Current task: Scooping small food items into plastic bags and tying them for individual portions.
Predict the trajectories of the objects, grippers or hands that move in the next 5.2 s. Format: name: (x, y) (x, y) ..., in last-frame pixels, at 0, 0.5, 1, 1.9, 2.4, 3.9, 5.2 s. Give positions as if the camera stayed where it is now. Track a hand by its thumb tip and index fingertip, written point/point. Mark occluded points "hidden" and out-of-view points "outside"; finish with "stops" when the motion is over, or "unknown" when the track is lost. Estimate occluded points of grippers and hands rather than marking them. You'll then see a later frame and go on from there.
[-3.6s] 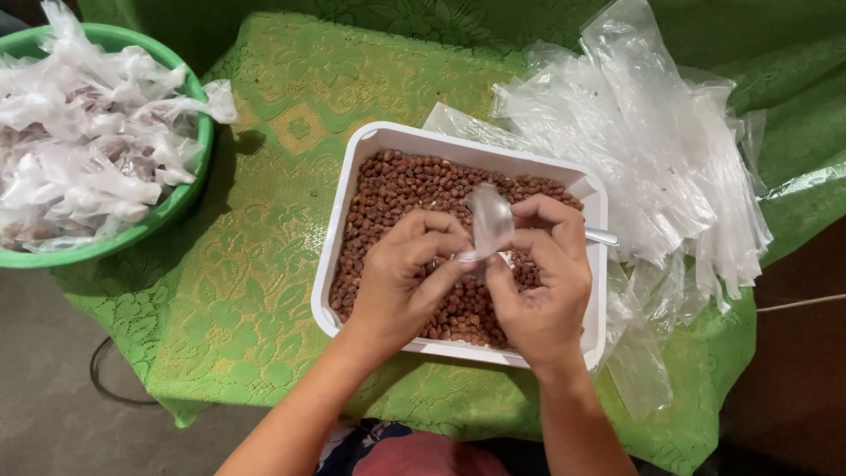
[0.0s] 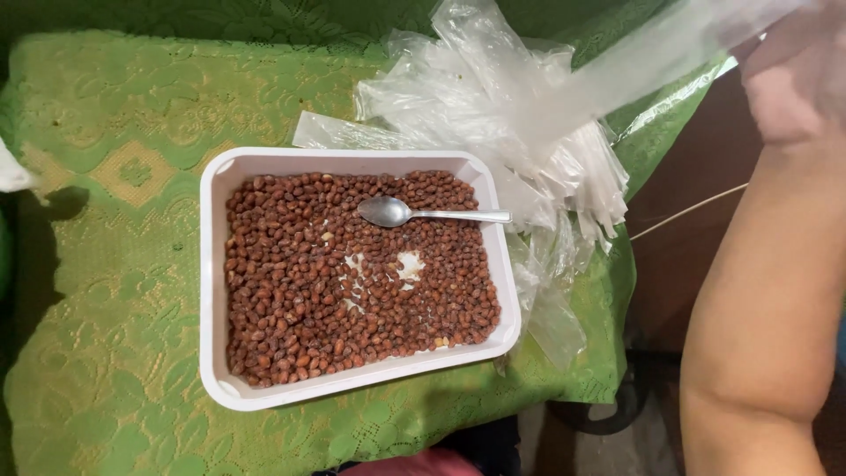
metal spoon: (426, 214) (426, 214) (426, 214) (426, 214) (426, 214) (497, 198) (460, 231)
clear plastic bag: hidden (465, 54) (462, 17) (374, 183) (303, 203) (328, 261) (304, 260)

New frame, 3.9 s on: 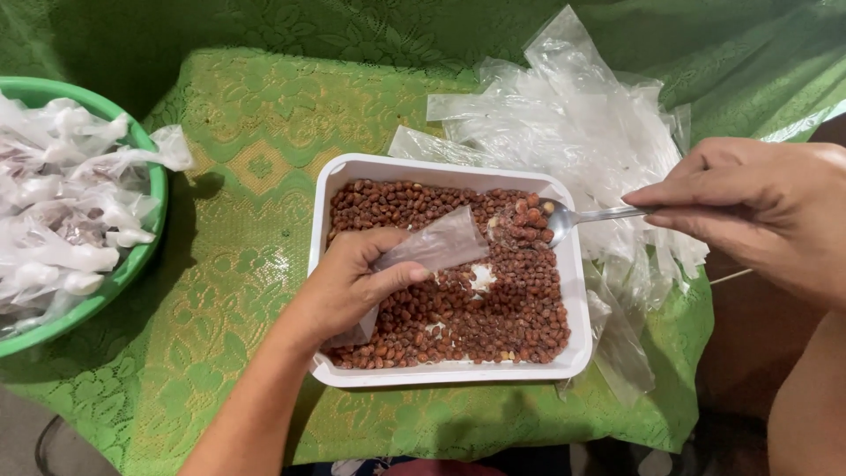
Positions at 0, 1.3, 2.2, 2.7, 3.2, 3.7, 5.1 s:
metal spoon: (588, 216) (536, 247) (515, 270) stops
clear plastic bag: (416, 258) (395, 254) (435, 235) (513, 202) (526, 249) (519, 324) (468, 261)
left hand: (426, 271)/(422, 277) (419, 265)/(429, 259) (432, 300)/(437, 245) (474, 264)/(497, 269) (490, 288)/(477, 309) (562, 299)/(561, 295) (458, 277)/(458, 254)
right hand: (654, 222)/(627, 195) (591, 243)/(579, 238) (483, 199)/(497, 201) (669, 119)/(650, 94) (579, 187)/(553, 232) (502, 265)/(490, 272) (472, 272)/(479, 266)

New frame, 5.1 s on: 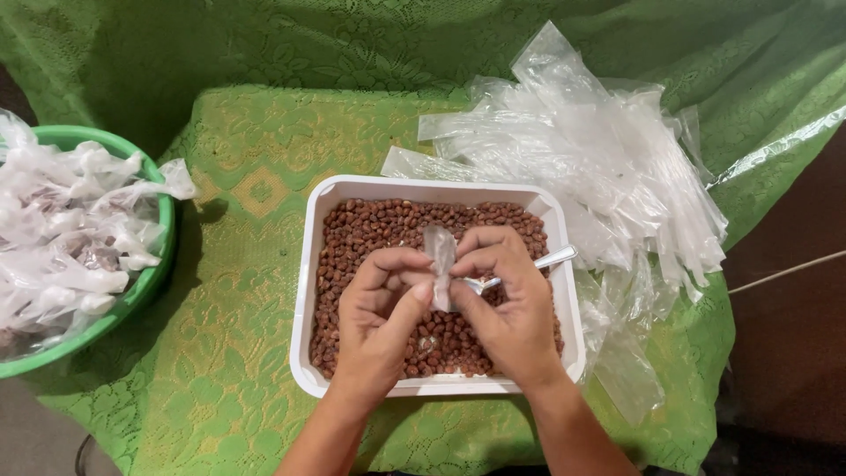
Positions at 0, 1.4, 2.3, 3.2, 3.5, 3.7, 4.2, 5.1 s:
metal spoon: (494, 280) (494, 280) (494, 280) (494, 280) (493, 284) (499, 280) (503, 264) (488, 238)
clear plastic bag: hidden hidden (690, 105) (429, 254) (307, 237) (339, 250) (376, 277) (421, 301)
right hand: (447, 283)/(452, 276) (568, 297)/(565, 273) (783, 98)/(831, 49) (509, 231)/(512, 190) (530, 273)/(516, 278) (533, 274)/(528, 281) (543, 261)/(532, 258) (557, 215)/(562, 215)

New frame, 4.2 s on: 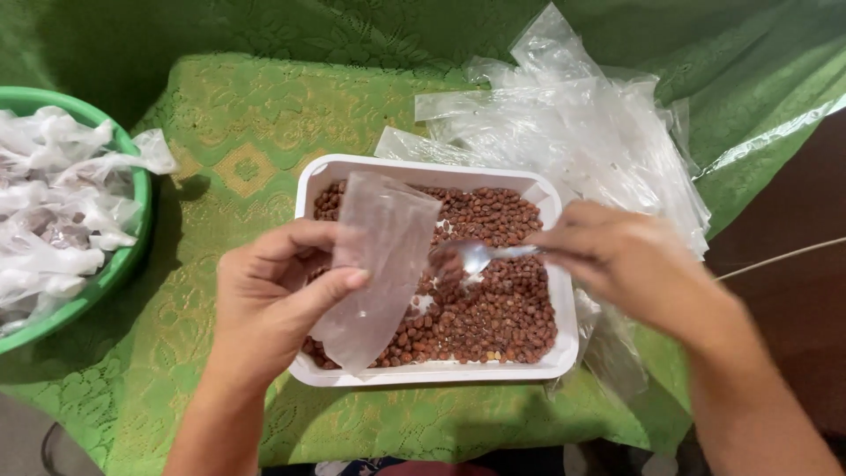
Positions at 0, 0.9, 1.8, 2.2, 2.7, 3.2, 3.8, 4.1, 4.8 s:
metal spoon: (502, 253) (502, 226) (482, 291) (532, 203) (516, 199) (532, 204) (454, 213) (523, 239) (484, 273)
clear plastic bag: (377, 264) (422, 289) (378, 289) (396, 307) (388, 308) (392, 270) (391, 280) (388, 280) (434, 246)
left hand: (363, 278)/(354, 243) (430, 298)/(438, 270) (380, 274)/(387, 238) (406, 299)/(421, 260) (406, 302)/(415, 256) (387, 244)/(390, 219) (379, 265)/(348, 174) (388, 269)/(356, 172) (406, 280)/(373, 172)
right hand: (543, 251)/(531, 247) (575, 204)/(579, 204) (525, 279)/(513, 280) (604, 198)/(582, 167) (580, 198)/(556, 166) (592, 206)/(570, 185) (545, 187)/(535, 199) (569, 241)/(564, 231) (496, 214)/(499, 213)

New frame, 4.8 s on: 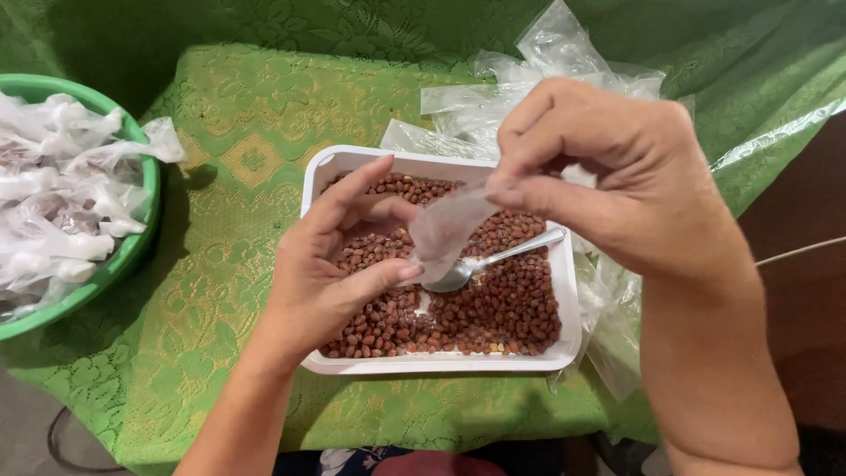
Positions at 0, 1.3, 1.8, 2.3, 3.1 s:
clear plastic bag: (444, 235) (474, 234) (468, 269) (465, 242) (395, 189)
left hand: (415, 269)/(383, 161) (457, 294)/(442, 307) (484, 230)/(472, 226) (465, 239)/(455, 233) (402, 189)/(403, 173)
right hand: (507, 202)/(511, 202) (504, 159)/(495, 209) (484, 292)/(482, 289) (503, 219)/(494, 203) (409, 225)/(415, 221)

